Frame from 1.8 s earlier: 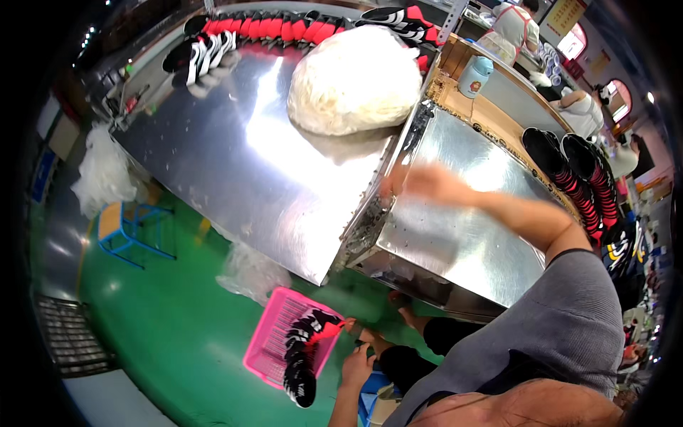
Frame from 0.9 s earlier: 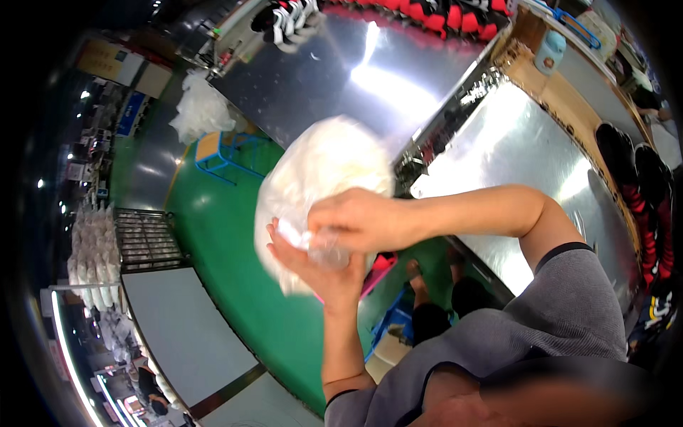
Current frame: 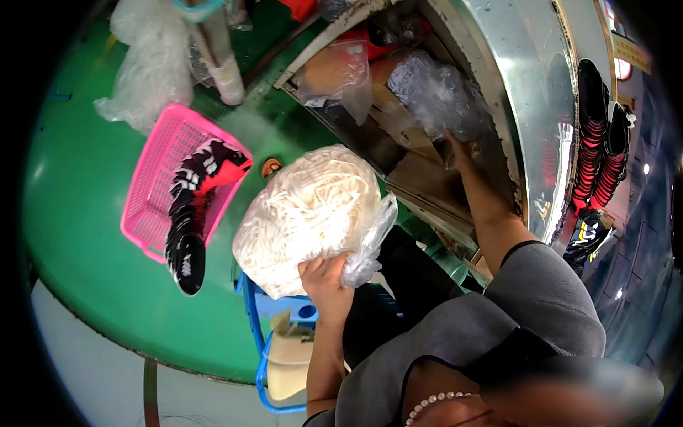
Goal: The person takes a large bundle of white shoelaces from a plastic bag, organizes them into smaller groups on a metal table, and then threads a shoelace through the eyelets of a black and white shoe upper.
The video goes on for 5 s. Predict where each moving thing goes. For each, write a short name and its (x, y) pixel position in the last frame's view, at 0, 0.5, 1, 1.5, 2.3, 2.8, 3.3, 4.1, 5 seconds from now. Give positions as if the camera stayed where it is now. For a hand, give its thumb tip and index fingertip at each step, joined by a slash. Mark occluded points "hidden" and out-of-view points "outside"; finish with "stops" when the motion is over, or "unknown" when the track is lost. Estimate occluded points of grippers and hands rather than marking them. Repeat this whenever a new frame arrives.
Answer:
large plastic bag of cream shoelaces: (309, 219) (325, 182) (317, 185) (326, 189) (328, 187) (361, 156) (419, 94) hidden hidden
clear plastic bag with label: (454, 107) (474, 112) (467, 107) (447, 126) (459, 114) (468, 247) (458, 249) (449, 253) (665, 155)
plastic bag of white shoelaces: (414, 81) (414, 81) (414, 81) (414, 81) (437, 91) (443, 223) (441, 257) (414, 373) hidden
left hand: (349, 268)/(348, 254) (360, 238)/(358, 225) (348, 238)/(348, 223) (339, 236)/(340, 223) (333, 240)/(334, 224) (366, 184)/(360, 173) (448, 123)/(441, 112) (443, 349)/(460, 328) unknown
right hand: (446, 129)/(472, 140) (485, 119)/(493, 124) (428, 103)/(445, 113) (459, 103)/(471, 112) (464, 113)/(472, 114) (478, 233)/(468, 219) (463, 273)/(449, 260) (475, 324)/(452, 304) unknown

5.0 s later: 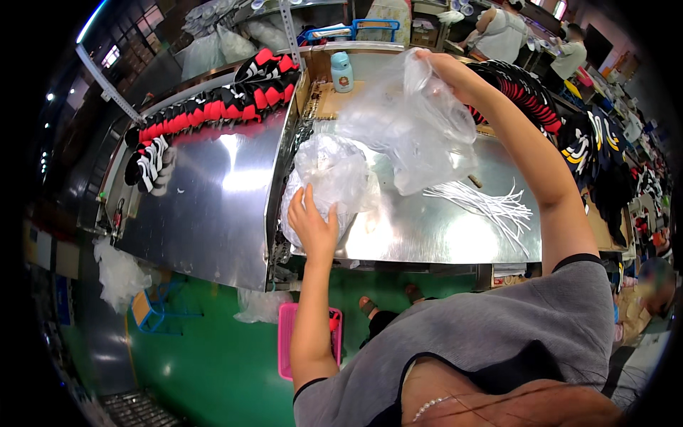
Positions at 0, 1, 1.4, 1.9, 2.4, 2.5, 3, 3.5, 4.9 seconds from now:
clear plastic bag with label: (411, 123) (373, 122) (387, 126) (393, 101) (388, 107) (387, 108) (406, 153) (433, 193) (423, 208)
plastic bag of white shoelaces: (326, 187) (343, 196) stops
left hand: (332, 207)/(308, 187) (272, 129)/(288, 119) (287, 118)/(299, 113) (312, 79)/(319, 73) (322, 74)/(327, 67) (324, 77)/(329, 68) (378, 180)/(362, 158) (402, 269)/(406, 259) (345, 255)/(346, 245)
right hand: (415, 54)/(408, 66) (434, 30)/(419, 40) (447, 47)/(423, 53) (462, 50)/(441, 51) (467, 55)/(435, 58) (468, 58)/(436, 61) (462, 118)/(448, 127) (463, 171)/(455, 169) (451, 100)/(427, 82)

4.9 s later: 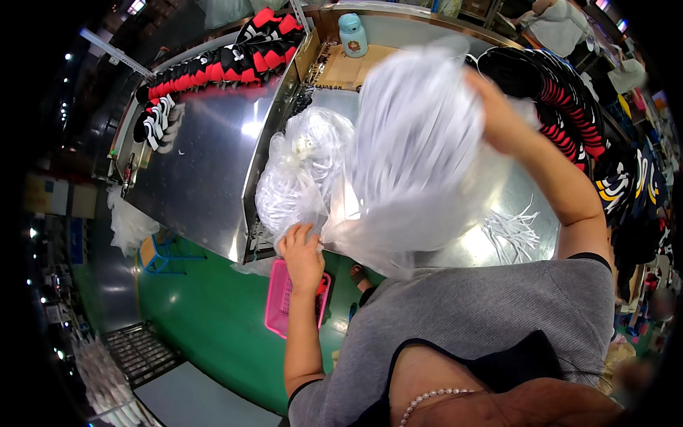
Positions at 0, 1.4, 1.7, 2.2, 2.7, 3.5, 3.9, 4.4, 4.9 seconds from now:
clear plastic bag with label: (411, 213) (361, 230) (366, 224) (432, 208) (436, 228) (459, 258) (466, 258) (479, 266) (467, 266)
plastic bag of white shoelaces: (302, 171) (302, 171) (302, 171) (302, 171) (306, 176) (373, 282) (391, 179) (421, 157) hidden
bundle of white shoelaces: (432, 128) (549, 107) (512, 151) (504, 137) stops
bundle of white shoelaces: (395, 133) (528, 110) (489, 156) (488, 139) stops
left hand: (316, 249)/(319, 240) (279, 257)/(281, 248) (298, 237)/(298, 222) (328, 191)/(308, 154) (306, 180)/(287, 174) (364, 276)/(367, 274) (414, 190)/(410, 187) (451, 168)/(450, 163) (450, 198)/(446, 192)
right hand: (444, 118)/(420, 81) (570, 101)/(558, 95) (497, 178)/(503, 143) (453, 179)/(442, 167) (466, 191)/(457, 190) (469, 253)/(462, 230) (467, 256)/(466, 238) (476, 262)/(475, 249) (474, 260)/(474, 250)

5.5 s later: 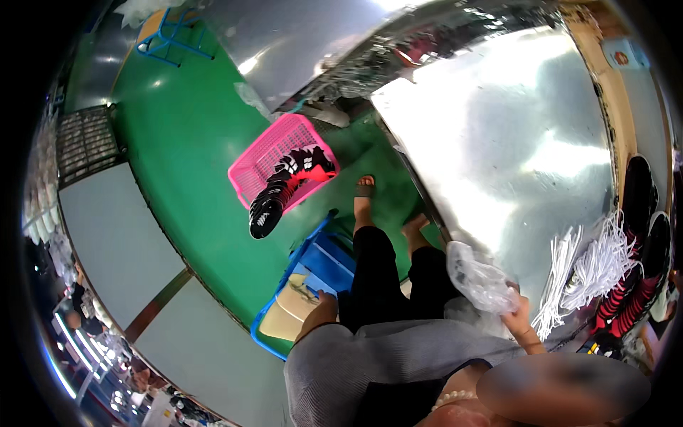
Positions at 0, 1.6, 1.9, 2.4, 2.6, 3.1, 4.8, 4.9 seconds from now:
clear plastic bag with label: (480, 283) (447, 304) (408, 299) (424, 281) (458, 264) hidden hidden hidden
left hand: (335, 303)/(332, 301) (408, 325)/(462, 285) (409, 274)/(421, 262) (430, 284)/(439, 275) (447, 271)/(459, 250) (467, 229)/(472, 211) (367, 181)/(364, 178) (369, 178)/(366, 175)
right hand: (496, 306)/(498, 295) (455, 304)/(473, 285) (422, 303)/(443, 280) (436, 283)/(445, 271) (472, 275)/(479, 269) (448, 287)/(456, 279) (432, 263)/(423, 258) (433, 262)/(424, 257)

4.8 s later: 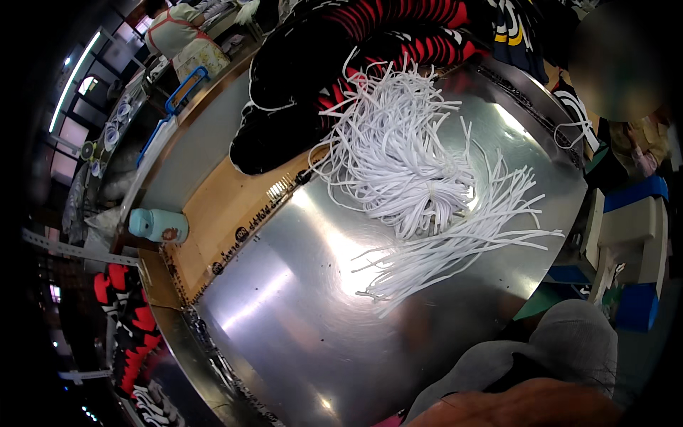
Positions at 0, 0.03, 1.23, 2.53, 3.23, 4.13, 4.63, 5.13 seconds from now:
bundle of white shoelaces: (411, 149) (411, 149) (411, 149) (422, 87) (344, 326) (406, 337) (379, 398) outside
bundle of white shoelaces: (382, 173) (382, 173) (400, 163) (301, 365) (294, 397) stops
left hand: (396, 374)/(395, 374) (393, 374)/(392, 374) (402, 162)/(405, 146) (251, 309)/(220, 291) (329, 282)/(324, 273) (430, 323)/(410, 305) (362, 400)/(350, 387) outside
right hand: (471, 295)/(468, 302) (469, 295)/(466, 303) (528, 317)/(511, 302) (430, 1)/outside unknown

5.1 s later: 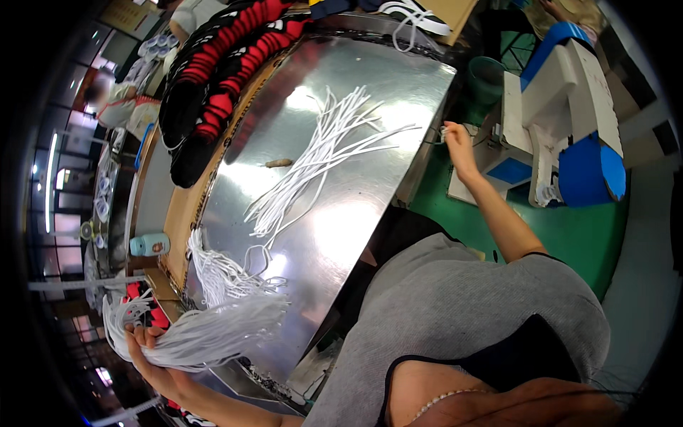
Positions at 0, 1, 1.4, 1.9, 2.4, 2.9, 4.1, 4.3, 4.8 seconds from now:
bundle of white shoelaces: (197, 334) (206, 302) (182, 279) (172, 264) (245, 196) (281, 146) (293, 152) stops
bundle of white shoelaces: (222, 275) (222, 275) (222, 275) (222, 275) (222, 275) (222, 275) (201, 296) (174, 313) (195, 368)
small wooden-handled awl: (279, 163) (279, 163) (279, 163) (223, 188) (338, 187) (319, 116) (246, 194) (210, 239) (219, 237)
wooden drawer: (425, 147) (436, 155) (431, 162) stops
left hand: (130, 336)/(130, 326) (132, 307)/(130, 300) (108, 268)/(112, 266) (120, 242)/(130, 243) (171, 150)/(178, 150) (232, 178)/(234, 175) (207, 250)/(199, 253) (211, 249)/(199, 252) (227, 249)/(211, 253)
right hand: (441, 127)/(439, 128) (446, 158)/(444, 154) (303, 162)/(300, 153) (233, 187)/(230, 198) (358, 184)/(343, 199) (319, 123)/(318, 125) (249, 207)/(245, 207) (208, 244)/(203, 242) (215, 237)/(212, 235)

